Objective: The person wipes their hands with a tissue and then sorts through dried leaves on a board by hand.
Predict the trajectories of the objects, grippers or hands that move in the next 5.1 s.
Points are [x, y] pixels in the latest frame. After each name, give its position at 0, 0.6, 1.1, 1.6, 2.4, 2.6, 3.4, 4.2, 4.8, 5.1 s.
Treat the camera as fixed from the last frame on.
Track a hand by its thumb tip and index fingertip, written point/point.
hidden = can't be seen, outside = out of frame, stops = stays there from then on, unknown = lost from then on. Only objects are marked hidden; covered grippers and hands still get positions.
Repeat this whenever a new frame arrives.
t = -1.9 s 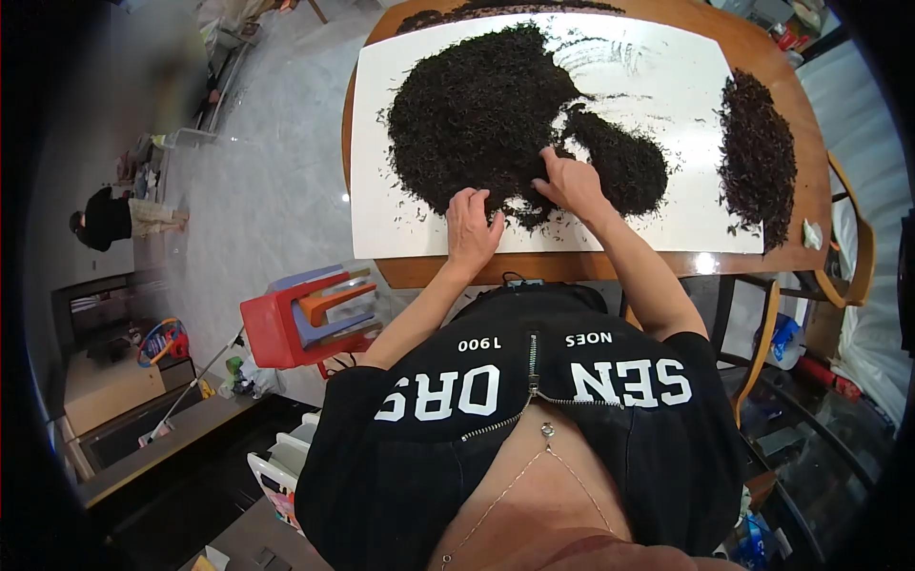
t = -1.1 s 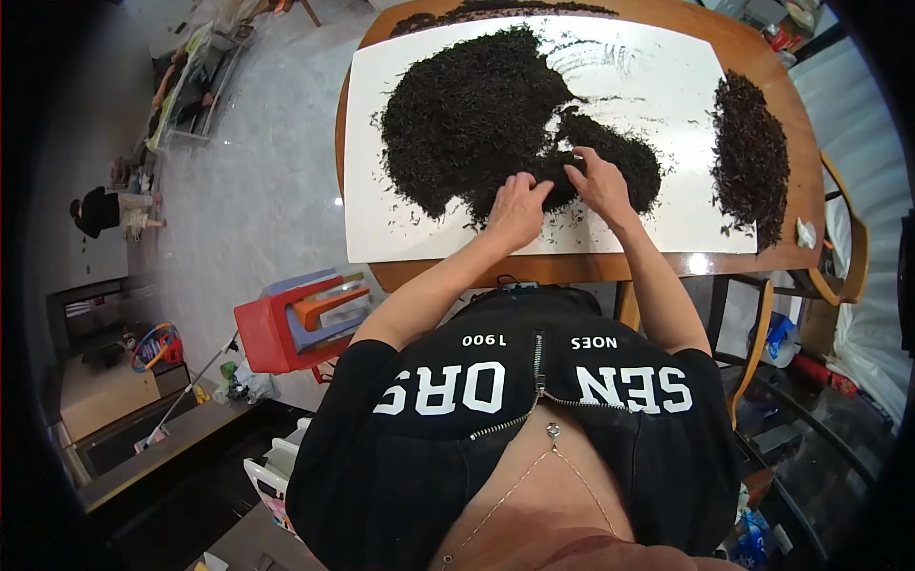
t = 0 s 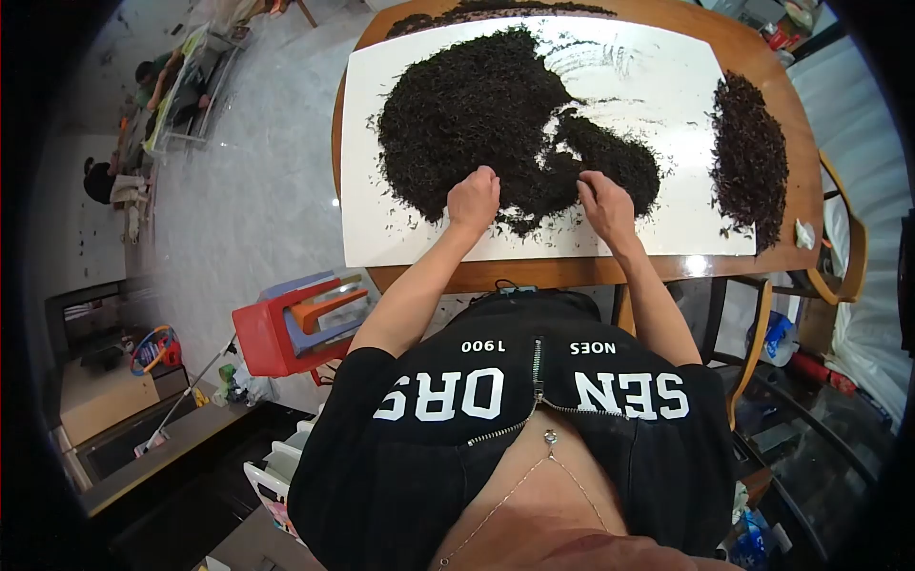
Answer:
left hand: [494, 183]/[485, 178] [548, 243]/[529, 185] [529, 220]/[521, 175] [526, 230]/[522, 187] [525, 228]/[516, 188] [525, 218]/[519, 179] [472, 212]/[467, 192] [501, 182]/[493, 179] [513, 219]/[518, 212] [488, 207]/[491, 197]
right hand: [580, 188]/[585, 179] [569, 238]/[586, 201] [572, 205]/[580, 177] [573, 208]/[572, 184] [576, 211]/[571, 189] [575, 209]/[569, 190] [518, 220]/[513, 207] [563, 186]/[564, 172] [548, 173]/[546, 162] [562, 164]/[561, 155]

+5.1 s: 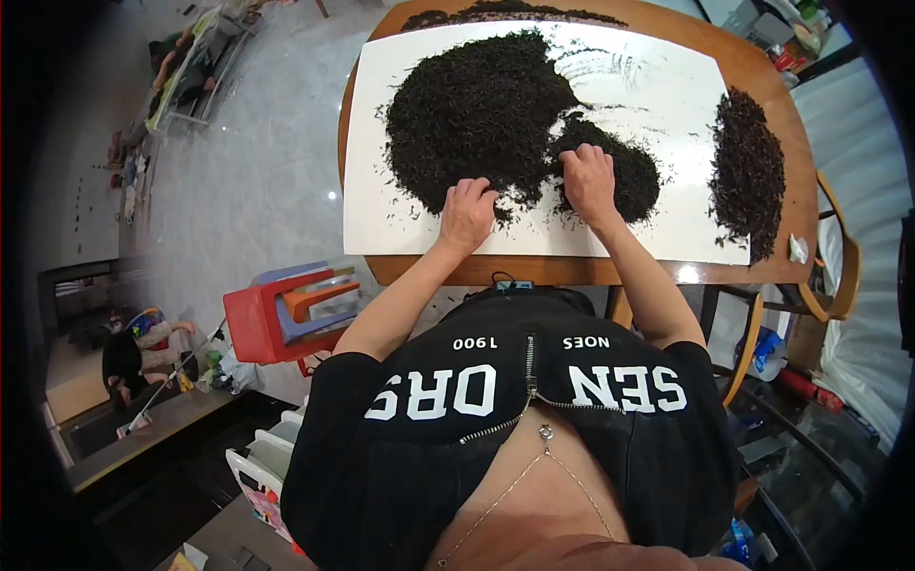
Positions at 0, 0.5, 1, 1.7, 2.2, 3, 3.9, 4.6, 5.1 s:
left hand: [492, 201]/[495, 192] [476, 199]/[480, 187] [506, 201]/[514, 184] [479, 204]/[484, 184] [456, 216]/[453, 208] [467, 204]/[463, 197] [483, 200]/[483, 188] [476, 205]/[474, 189] [293, 166]/[291, 128]
right hand: [566, 164]/[566, 156] [529, 178]/[530, 175] [549, 169]/[549, 168] [564, 166]/[558, 166] [569, 181]/[562, 181] [509, 228]/[513, 219] [540, 188]/[548, 183] [551, 178]/[560, 178] [778, 150]/[771, 100]

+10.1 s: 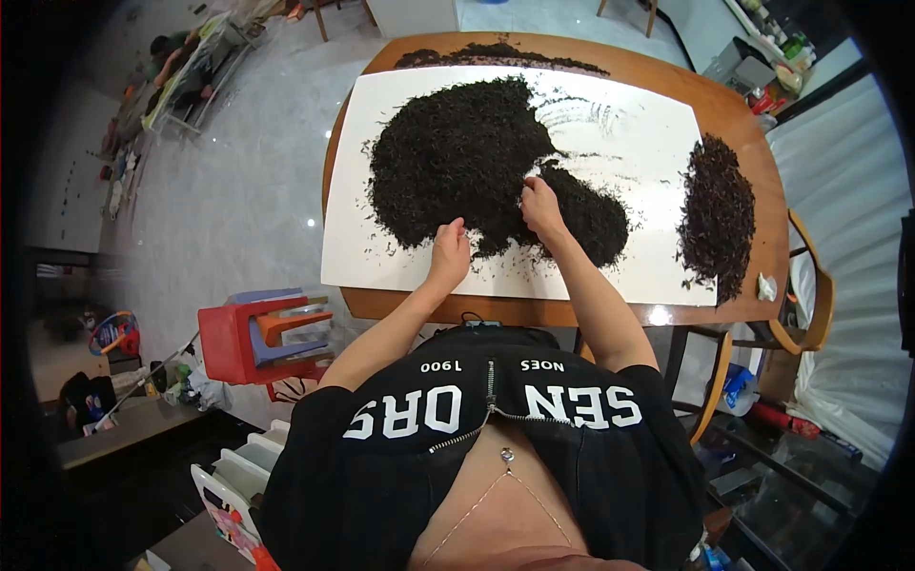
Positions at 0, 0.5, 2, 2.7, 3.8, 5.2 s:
left hand: [460, 238]/[462, 222] [475, 217]/[477, 207] [455, 233]/[463, 224] [464, 248]/[468, 233] [455, 238]/[463, 223] [401, 237]/[374, 223]
right hand: [521, 185]/[517, 176] [497, 206]/[494, 212] [529, 212]/[538, 201] [517, 238]/[524, 230] [514, 234]/[512, 222] [539, 256]/[532, 245]

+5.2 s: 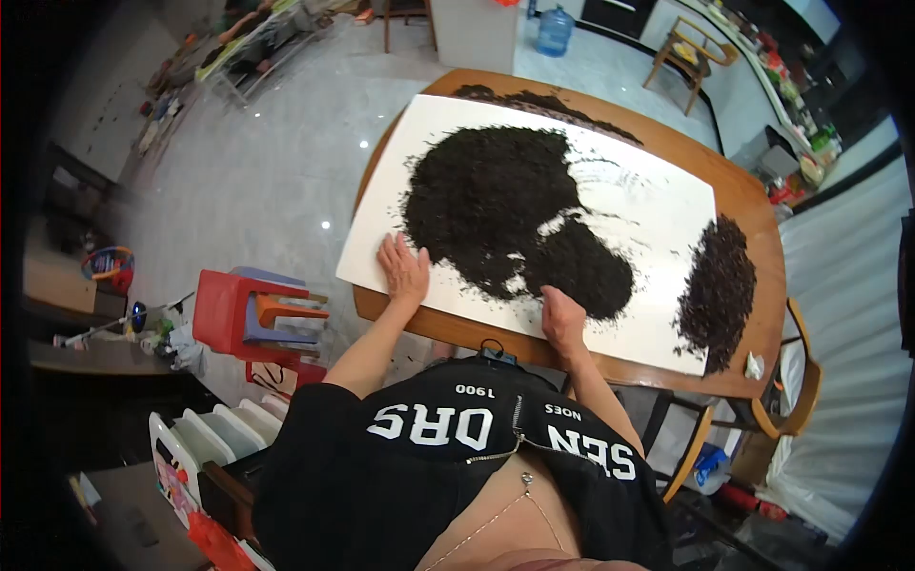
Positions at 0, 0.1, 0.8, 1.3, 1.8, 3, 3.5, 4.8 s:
left hand: [423, 252]/[401, 233] [424, 252]/[402, 233] [423, 253]/[401, 235] [423, 251]/[402, 235] [422, 251]/[402, 236] [423, 252]/[403, 238] [427, 255]/[404, 238] [473, 291]/[467, 260]
right hand: [548, 297]/[544, 285] [551, 305]/[548, 293] [574, 337]/[572, 327] [572, 332]/[569, 322] [568, 333]/[566, 322] [567, 334]/[565, 324] [568, 320]/[566, 312] [539, 293]/[532, 289]

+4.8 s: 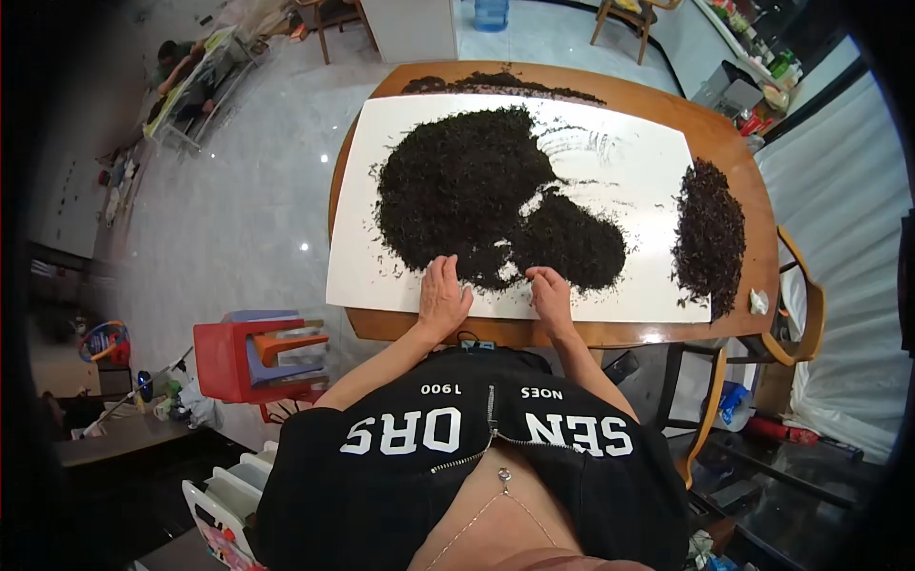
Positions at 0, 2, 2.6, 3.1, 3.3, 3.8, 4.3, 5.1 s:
left hand: [466, 288]/[454, 258] [466, 277]/[461, 249] [479, 271]/[478, 247] [497, 263]/[508, 246] [468, 264]/[470, 246] [463, 250]/[459, 237] [470, 247]/[476, 228] [473, 263]/[488, 251]
right hand: [533, 276]/[525, 273] [533, 222]/[538, 221] [580, 217]/[569, 228] [575, 228]/[571, 233] [560, 219]/[556, 225] [526, 204]/[524, 204] [504, 233]/[491, 232] [522, 250]/[508, 240]

